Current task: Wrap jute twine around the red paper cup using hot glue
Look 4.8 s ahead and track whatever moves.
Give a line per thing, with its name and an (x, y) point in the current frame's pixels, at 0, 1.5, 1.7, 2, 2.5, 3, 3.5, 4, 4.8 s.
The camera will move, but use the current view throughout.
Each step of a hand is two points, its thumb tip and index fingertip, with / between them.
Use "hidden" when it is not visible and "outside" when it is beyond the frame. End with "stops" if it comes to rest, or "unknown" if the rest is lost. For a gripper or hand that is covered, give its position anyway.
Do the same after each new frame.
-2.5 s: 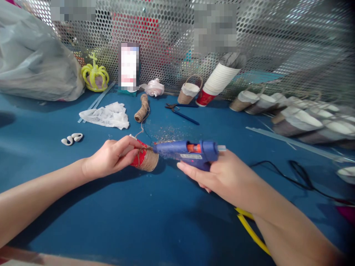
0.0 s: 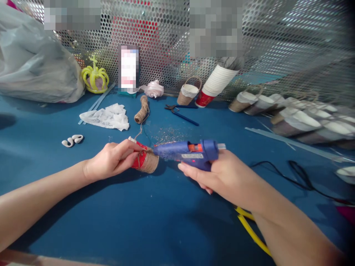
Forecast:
red paper cup wrapped in twine: (144, 160) (144, 161) (144, 161) (144, 160) (143, 163) (145, 167) (147, 168) (148, 168) (136, 151)
blue hot glue gun: (190, 152) (188, 126) (192, 131) stops
jute twine strand: (140, 132) (140, 132) (143, 133) (148, 135) (154, 135) (153, 137) (151, 136) (148, 135) (141, 130)
left hand: (135, 153)/(141, 151) (138, 161)/(142, 158) (138, 161)/(142, 158) (135, 153)/(142, 146) (136, 146)/(141, 144) (136, 154)/(142, 150) (134, 160)/(145, 157) (134, 163)/(144, 162) (127, 135)/(131, 134)
right hand: (181, 164)/(194, 178) (172, 126)/(175, 131) unknown

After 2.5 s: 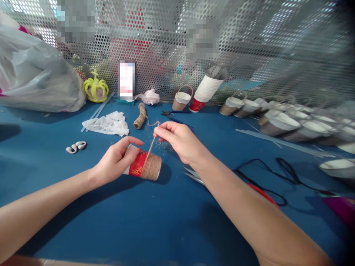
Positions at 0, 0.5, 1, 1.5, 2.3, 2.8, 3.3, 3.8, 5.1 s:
red paper cup wrapped in twine: (144, 164) (147, 167) (149, 168) (150, 167) (138, 154) (138, 155) (144, 157) stops
jute twine strand: (154, 137) (153, 140) (151, 139) (149, 139) (142, 135) stops
left hand: (138, 149)/(142, 147) (138, 156)/(143, 153) (137, 161)/(146, 158) (137, 164)/(146, 162) (129, 140)/(133, 138) (130, 142)/(135, 142) (136, 153)/(141, 146) (137, 148)/(146, 148) (135, 153)/(139, 152)
right hand: (154, 129)/(156, 135) (151, 135)/(153, 140) (148, 140)/(149, 145) (144, 147)/(148, 152) (140, 158)/(142, 138) (143, 159)/(142, 141) (149, 158)/(149, 139) (148, 172)/(147, 147) (181, 143)/(184, 147)

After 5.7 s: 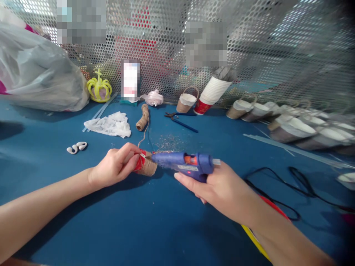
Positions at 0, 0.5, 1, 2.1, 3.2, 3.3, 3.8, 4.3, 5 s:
blue hot glue gun: (186, 163) (182, 171) (183, 170) (183, 173) (187, 161) (187, 159) (188, 163) (183, 172) (188, 161)
left hand: (135, 156)/(141, 154) (136, 155)/(140, 153) (135, 157)/(140, 155) (136, 156)/(140, 155) (135, 163)/(141, 164) (136, 164)/(142, 165) (137, 162)/(141, 163) (137, 160)/(141, 161) (138, 165)/(142, 165)
right hand: (176, 174)/(185, 185) (174, 179)/(184, 185) (176, 178)/(187, 185) (176, 180)/(187, 188) (178, 172)/(196, 187) (177, 170)/(193, 184) (179, 173)/(194, 187) (177, 182)/(191, 192) (178, 171)/(197, 185)

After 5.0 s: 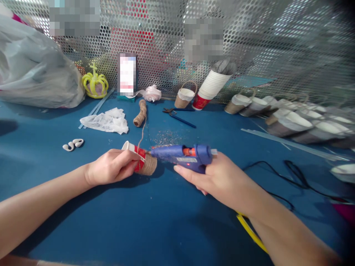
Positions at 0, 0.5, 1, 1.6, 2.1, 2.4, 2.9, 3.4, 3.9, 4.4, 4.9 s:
red paper cup wrapped in twine: (143, 162) (143, 162) (142, 160) (141, 160) (143, 161) (143, 161) (142, 162) (141, 163) (144, 167) (147, 175) (149, 177)
blue hot glue gun: (185, 155) (181, 152) (181, 165) (182, 164) (180, 153) (178, 150) (189, 126) (187, 133) stops
jute twine strand: (142, 136) (142, 136) (142, 136) (142, 136) (142, 136) (142, 136) (142, 136) (142, 136) (156, 140) (157, 144) (155, 148)
left hand: (135, 160)/(139, 161) (135, 162)/(139, 163) (134, 153)/(138, 153) (134, 154)/(138, 154) (135, 159)/(138, 160) (137, 159)/(139, 161) (137, 162)/(140, 162) (136, 165)/(139, 165) (133, 155)/(138, 155) (135, 162)/(140, 161) (135, 167)/(142, 167)
right hand: (175, 166)/(194, 180) (173, 163)/(188, 175) (174, 173)/(185, 179) (175, 172)/(187, 180) (173, 163)/(188, 175) (170, 161)/(184, 173) (185, 130)/(185, 137) (147, 132)/(148, 146) (152, 134)/(154, 138) (153, 138)/(154, 143) (148, 144)/(152, 148)

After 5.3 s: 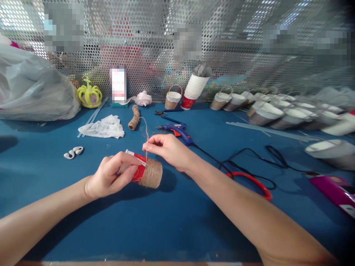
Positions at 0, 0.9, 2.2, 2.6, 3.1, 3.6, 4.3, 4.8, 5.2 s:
red paper cup wrapped in twine: (146, 171) (138, 157) (136, 147) (136, 153) (136, 157) (137, 160) (134, 159) stops
blue hot glue gun: (177, 131) (177, 131) (177, 131) (177, 131) (177, 131) (177, 130) (171, 139) (169, 155) (167, 160)
jute twine strand: (147, 146) (136, 131) stops
left hand: (133, 166)/(140, 165) (126, 150)/(130, 146) (132, 147)/(131, 132) (131, 142)/(136, 138) (130, 145)/(132, 150) (131, 147)/(130, 151) (129, 145)/(128, 151) stops
right hand: (140, 146)/(146, 150) (144, 131)/(142, 145) (141, 158)/(143, 142) (140, 163)/(143, 145) (141, 167)/(143, 151) (180, 129)/(181, 130) (167, 152)/(170, 153) (161, 164)/(167, 168) (160, 167)/(170, 170)

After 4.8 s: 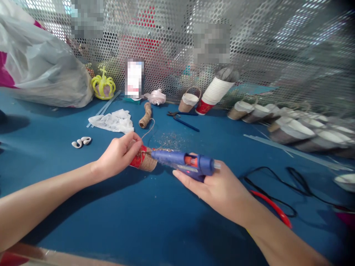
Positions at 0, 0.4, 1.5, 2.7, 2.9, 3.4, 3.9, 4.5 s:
blue hot glue gun: (186, 162) (182, 167) (177, 173) (185, 164) (186, 159) (187, 158) (188, 160) (187, 157)
left hand: (141, 143)/(139, 148) (141, 143)/(138, 148) (140, 143)/(139, 147) (140, 147)/(140, 150) (141, 147)/(140, 150) (140, 150)/(140, 152) stops
right hand: (174, 171)/(180, 176) (173, 173)/(184, 179) (176, 178)/(187, 184) (176, 173)/(182, 176) (176, 169)/(184, 175) (178, 167)/(194, 179) (177, 170)/(186, 178) (178, 166)/(192, 177)

